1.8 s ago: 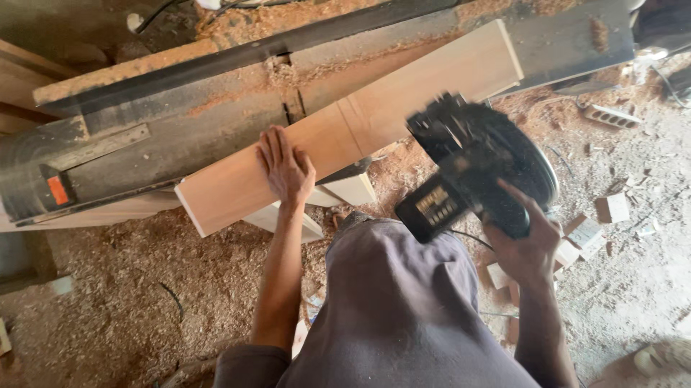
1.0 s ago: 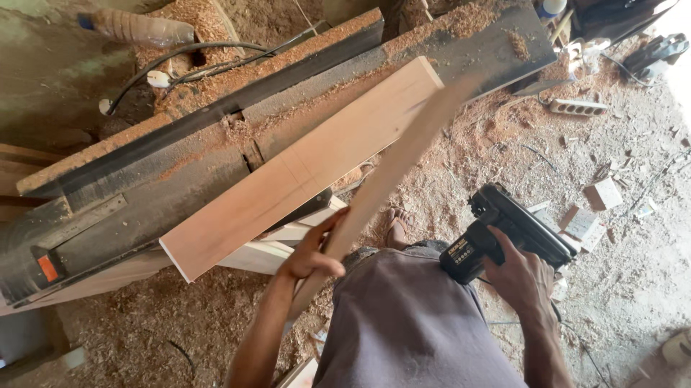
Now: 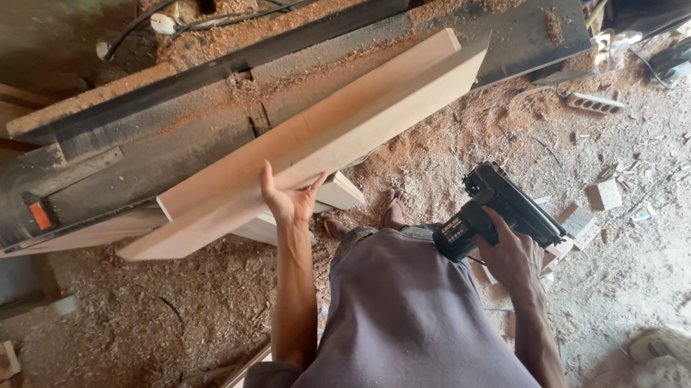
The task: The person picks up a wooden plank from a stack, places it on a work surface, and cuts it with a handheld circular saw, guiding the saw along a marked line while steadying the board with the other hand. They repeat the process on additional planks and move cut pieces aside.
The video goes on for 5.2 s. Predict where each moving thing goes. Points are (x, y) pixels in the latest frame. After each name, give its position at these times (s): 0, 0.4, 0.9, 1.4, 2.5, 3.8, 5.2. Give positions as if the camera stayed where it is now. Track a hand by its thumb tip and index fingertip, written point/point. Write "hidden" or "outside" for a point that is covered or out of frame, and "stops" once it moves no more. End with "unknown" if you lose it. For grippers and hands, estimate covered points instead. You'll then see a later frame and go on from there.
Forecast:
black circular saw: (499, 213) (486, 209) (426, 193) (345, 196) (349, 191) (343, 176) (330, 150)
pale wooden plank: (318, 156) (320, 147) (310, 147) (306, 148) (311, 155) (310, 158) (315, 164)
left hand: (264, 165)/(286, 158) (323, 193)/(290, 151) (293, 198)/(259, 139) (272, 174)/(257, 147) (286, 178)/(273, 157) (285, 178)/(274, 158) (289, 184)/(277, 161)
right hand: (476, 240)/(487, 207) (474, 234)/(485, 204) (448, 236)/(455, 208) (385, 231)/(382, 221) (381, 218)/(382, 203) (377, 200)/(379, 188) (363, 171)/(366, 159)

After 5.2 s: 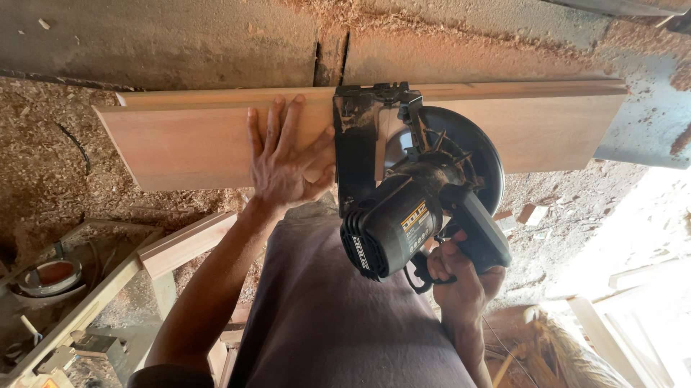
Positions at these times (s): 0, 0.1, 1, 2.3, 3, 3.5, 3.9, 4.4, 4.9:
black circular saw: (419, 185) (419, 183) (422, 167) (435, 88) (452, 149) (486, 298) (486, 287) (494, 266) (466, 303)
pale wooden plank: (365, 140) (365, 140) (369, 143) (365, 134) (370, 122) (376, 121) stops
left hand: (333, 167)/(330, 130) (336, 166)/(332, 128) (330, 166)/(331, 131) (329, 164)/(333, 126) (322, 150)/(301, 98) (469, 300)/(529, 292) (459, 293)/(511, 296) (467, 271)/(511, 272) (341, 173)/(378, 113)
right hand: (451, 248)/(460, 236) (452, 245)/(460, 232) (455, 230)/(465, 218) (473, 153)/(494, 132) (460, 220)/(490, 200) (452, 318)/(466, 304) (442, 308)/(448, 296) (449, 307)/(455, 270) (436, 301)/(464, 277)

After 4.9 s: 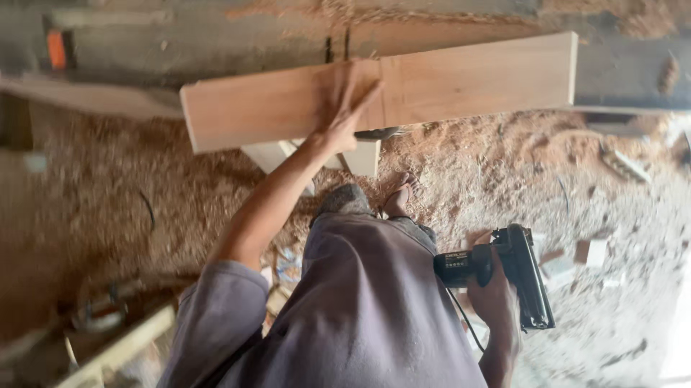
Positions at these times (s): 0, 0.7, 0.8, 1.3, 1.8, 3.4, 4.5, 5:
black circular saw: (502, 272) (372, 387) outside outside outside outside (384, 300) (475, 265)
pale wooden plank: (380, 92) (366, 211) (360, 243) (360, 339) outside outside hidden hidden
pale wooden plank with dark streak: (348, 93) (348, 93) (348, 93) (348, 93) (348, 93) (348, 93) (348, 93) (388, 96)
left hand: (357, 150)/(376, 76) (305, 231)/(358, 194) (307, 258)/(357, 226) (365, 344)/(354, 336) outside (379, 332)/(372, 327) (266, 197)/(266, 198) (357, 135)/(361, 90)
right hand: (468, 273)/(494, 246) (347, 368)/(383, 362) (331, 379)/(368, 378) outside outside outside (347, 333)/(357, 297) (441, 291)/(457, 266)

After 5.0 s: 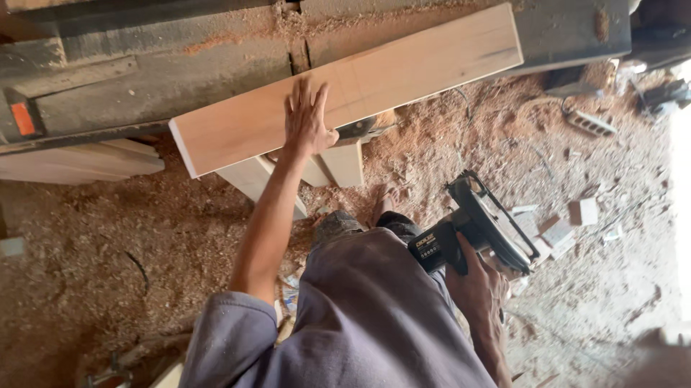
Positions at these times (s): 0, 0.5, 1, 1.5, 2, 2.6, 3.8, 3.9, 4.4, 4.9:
black circular saw: (477, 228) (470, 181) (394, 150) (390, 141) (390, 142) (389, 138) (387, 129) (387, 128) (385, 118) (381, 108)
pale wooden plank with dark streak: (351, 89) (351, 91) (345, 90) (347, 104) (349, 111) (349, 113) (351, 120) (350, 119) (350, 125) (350, 127)
left hand: (330, 131)/(323, 85) (331, 139)/(310, 80) (318, 125)/(304, 87) (322, 128)/(316, 98) stops
right hand: (451, 264)/(461, 234) (484, 219)/(493, 194) (427, 186)/(431, 182) (428, 172)/(426, 159) (424, 173)/(429, 164) (424, 170)/(425, 156) (423, 159)/(427, 149) (424, 158)/(427, 148) (422, 147)/(425, 133) (418, 132)/(423, 124)

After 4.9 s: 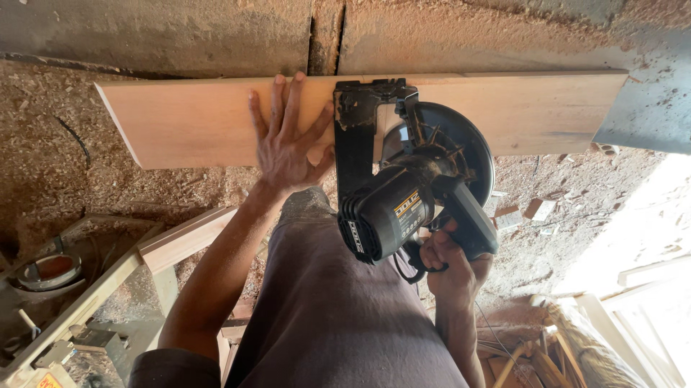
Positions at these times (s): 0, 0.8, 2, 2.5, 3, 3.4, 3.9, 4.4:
black circular saw: (413, 172) (416, 156) (424, 124) (429, 65) (432, 64) (429, 74) (462, 231) (476, 298)
pale wooden plank with dark streak: (365, 119) (366, 119) (365, 116) (365, 113) (372, 118) (376, 119) (382, 115) (394, 112)
left hand: (332, 146)/(331, 106) (333, 148)/(331, 107) (333, 145)/(334, 108) (332, 142)/(334, 102) (331, 141)/(334, 97) (330, 126)/(311, 73) (319, 111)/(304, 60) (386, 157)/(434, 70)
right hand: (442, 237)/(452, 228) (448, 219)/(458, 211) (456, 190)/(468, 174) (471, 131)/(486, 108) (470, 112)/(490, 93) (465, 101)/(488, 92) (454, 278)/(472, 262) (437, 305)/(460, 285)

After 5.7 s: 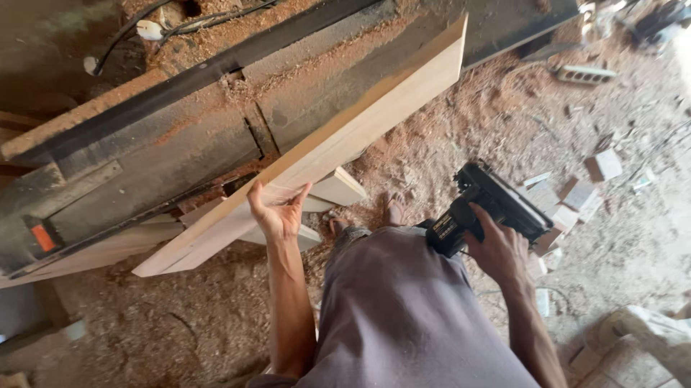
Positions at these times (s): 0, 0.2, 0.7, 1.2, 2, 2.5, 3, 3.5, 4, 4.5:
black circular saw: (489, 210) (488, 208) (477, 205) (431, 190) (370, 168) (369, 165) (369, 164) (367, 160) (364, 155) (358, 146)
pale wooden plank with dark streak: (318, 153) (314, 158) (307, 150) (319, 139) stops
left hand: (256, 183)/(270, 169) (265, 172)/(281, 177) (264, 228)/(229, 173) (293, 186)/(256, 149) (303, 167)/(288, 143) (305, 172)/(294, 148) (309, 166)/(294, 146) stops
right hand: (467, 235)/(474, 202) (466, 234)/(474, 201) (465, 230)/(477, 198) (453, 226)/(461, 205) (412, 191)/(411, 183) (408, 191)/(408, 173) (406, 188)/(404, 173) (404, 184)/(402, 169) (403, 177)/(403, 166) (394, 165)/(398, 155)

